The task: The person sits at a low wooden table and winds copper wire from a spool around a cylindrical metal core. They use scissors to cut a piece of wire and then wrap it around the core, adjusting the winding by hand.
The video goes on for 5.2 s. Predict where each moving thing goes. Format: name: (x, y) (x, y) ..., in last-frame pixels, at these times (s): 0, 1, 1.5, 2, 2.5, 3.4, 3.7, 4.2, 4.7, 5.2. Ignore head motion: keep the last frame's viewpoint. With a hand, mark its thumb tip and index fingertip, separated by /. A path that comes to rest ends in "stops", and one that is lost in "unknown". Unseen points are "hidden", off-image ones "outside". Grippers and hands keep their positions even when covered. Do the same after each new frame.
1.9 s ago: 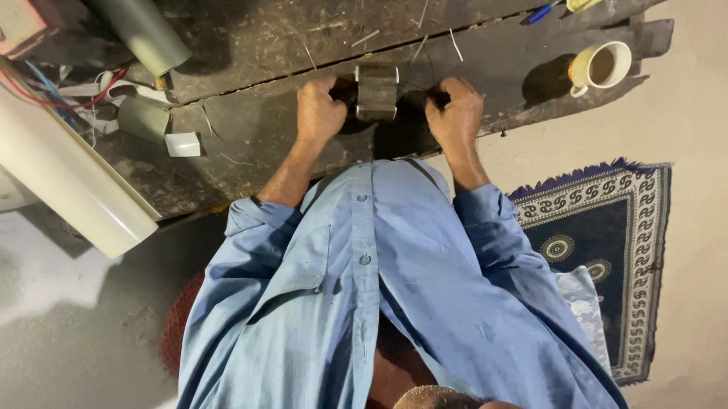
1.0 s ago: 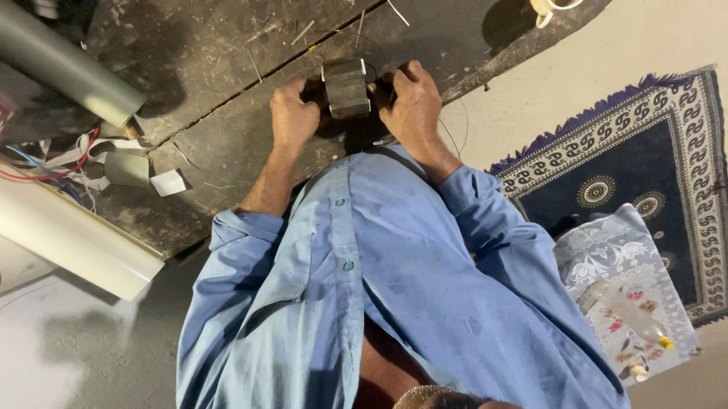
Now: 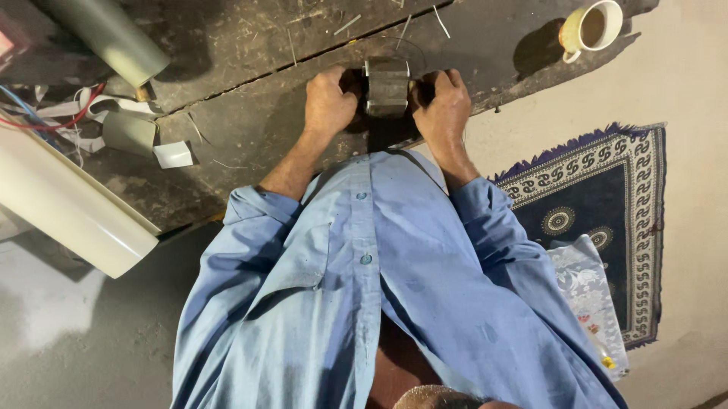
cylindrical metal core: (387, 87) (391, 88) (384, 86) (379, 88) (380, 89) (376, 86) stops
thin copper wire: (415, 75) (418, 76) (414, 76) (411, 82) (406, 90) (419, 95) (436, 118) (441, 113) (402, 90) (428, 106)
left hand: (348, 87)/(353, 71) (350, 93)/(349, 86) (352, 82)/(358, 66) (345, 89)/(349, 75) (344, 91)/(350, 70) (343, 88)/(349, 66) (344, 86)/(348, 72) (352, 78)/(353, 73) (353, 76)/(353, 64) (353, 78)/(350, 72)
right hand: (413, 83)/(425, 81) (415, 88)/(421, 80) (408, 81)/(423, 84) (408, 87)/(425, 95) (403, 92)/(414, 96) (437, 114)/(440, 107) (477, 127)/(480, 130) (520, 138)/(524, 139) (403, 107)/(408, 101) (449, 130)/(456, 130)

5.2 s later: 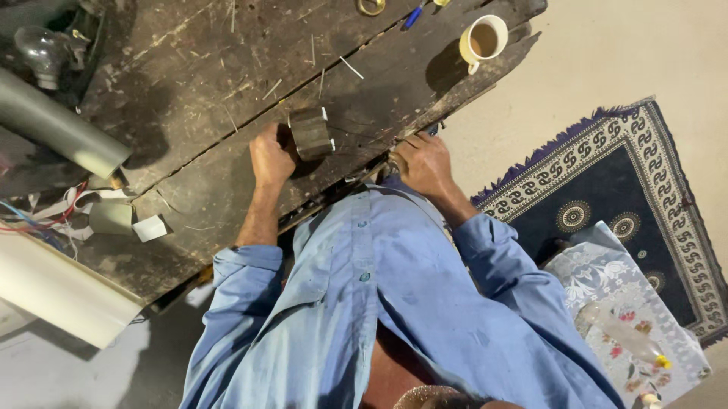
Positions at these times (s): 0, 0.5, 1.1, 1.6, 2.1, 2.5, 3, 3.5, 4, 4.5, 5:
thin copper wire: (366, 140) (390, 155) (356, 136) (341, 129) (343, 122) (370, 137) (404, 146) (332, 114) (350, 121) (404, 125) (427, 127)
left hand: (294, 131)/(290, 127) (287, 131)/(286, 116) (286, 127)/(286, 112) (290, 127)/(282, 119) (288, 131)/(282, 116) (294, 131)/(286, 126) (294, 130)/(289, 124) stops
right hand: (391, 156)/(398, 155) (433, 168)/(438, 168) (379, 164)/(381, 152) (336, 145)/(341, 132) (345, 137)/(340, 129) (399, 146)/(402, 144) (425, 162)/(428, 146) (339, 117)/(334, 102) (375, 121)/(373, 115) (466, 128)/(466, 130) (502, 127)/(504, 117)

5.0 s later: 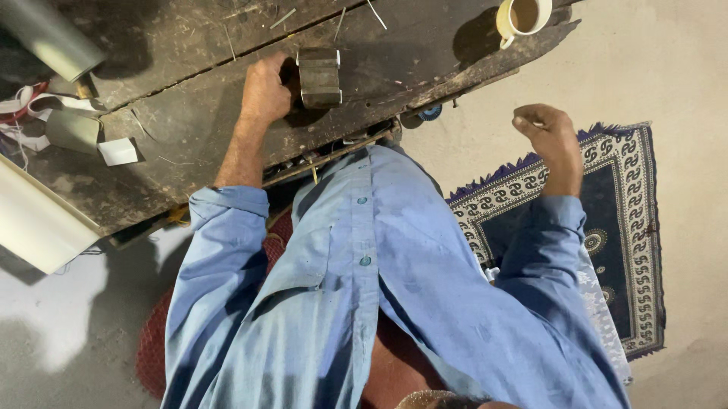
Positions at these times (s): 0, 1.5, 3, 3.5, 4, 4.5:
cylindrical metal core: (320, 77) (332, 78) (358, 86) (351, 88) (337, 89) (327, 87)
thin copper wire: (438, 102) (359, 74) (412, 131) (388, 104) (364, 77) (356, 86)
left hand: (287, 77)/(295, 60) (306, 83)/(308, 69) (331, 135)/(319, 97) (327, 133)/(316, 120) (341, 126)/(315, 94) (339, 109)/(316, 94)
right hand: (515, 117)/(518, 108) (365, 95)/(352, 63) (388, 90)/(379, 77) (381, 92)/(374, 81) (363, 94)/(357, 77) (359, 95)/(354, 75)

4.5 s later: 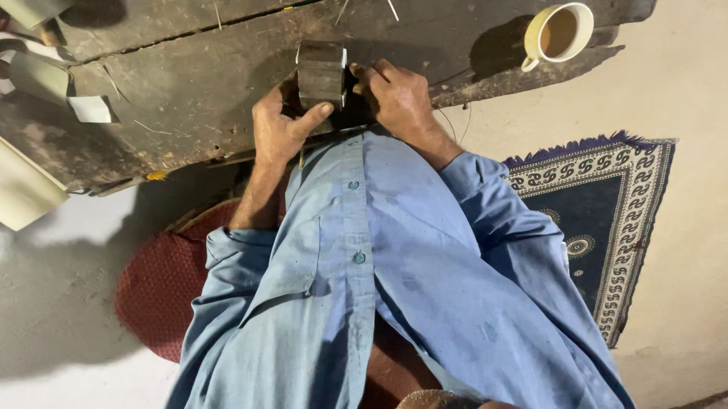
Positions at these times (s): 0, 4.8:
thin copper wire: (355, 77) (448, 119)
right hand: (357, 88)/(354, 65) (438, 124)/(442, 111)

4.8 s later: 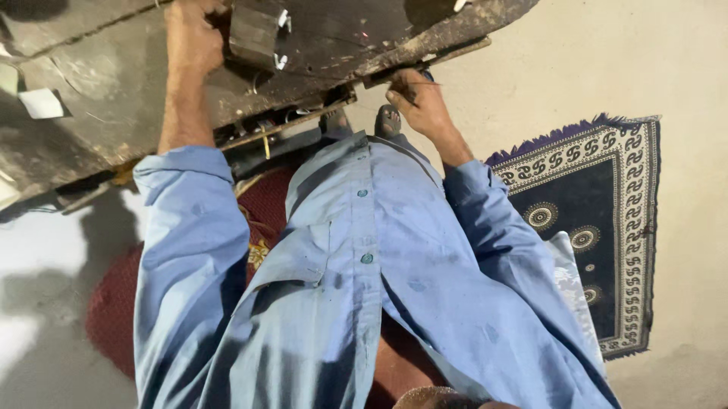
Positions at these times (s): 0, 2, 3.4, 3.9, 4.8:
thin copper wire: (398, 82) hidden (434, 72) (460, 105) (336, 54)

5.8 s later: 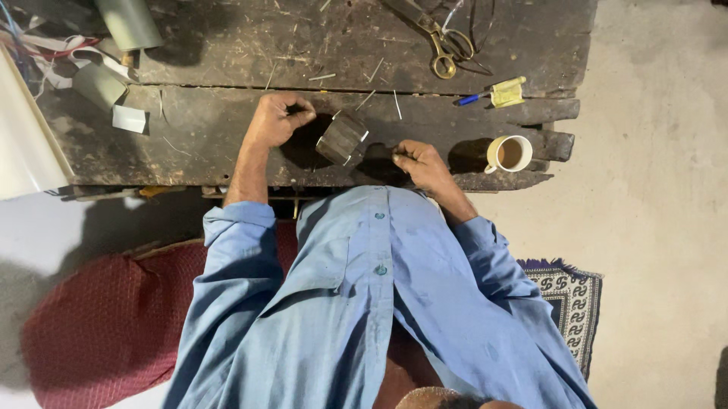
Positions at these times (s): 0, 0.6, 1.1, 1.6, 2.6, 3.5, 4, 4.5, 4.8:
cylindrical metal core: (342, 139) (342, 139) (342, 136) (316, 130) stops
thin copper wire: (378, 142) (386, 147) (391, 148) (386, 141) (368, 141) (347, 158) (374, 125) (364, 150) (356, 149)
left hand: (317, 113)/(315, 105) (314, 110)/(307, 91) (333, 127)/(319, 91) (308, 122)/(288, 88) (305, 135)/(321, 127) (299, 157)/(311, 152) (211, 92)/(211, 95) (343, 153)/(348, 143) (313, 146)/(321, 142)
right hand: (395, 158)/(393, 159) (401, 156)/(399, 157) (410, 158)/(406, 158) (421, 170)/(417, 170) (400, 162)/(398, 156) (373, 163)/(373, 157) (415, 146)/(416, 142) (385, 156)/(384, 148) (386, 157)/(387, 151)

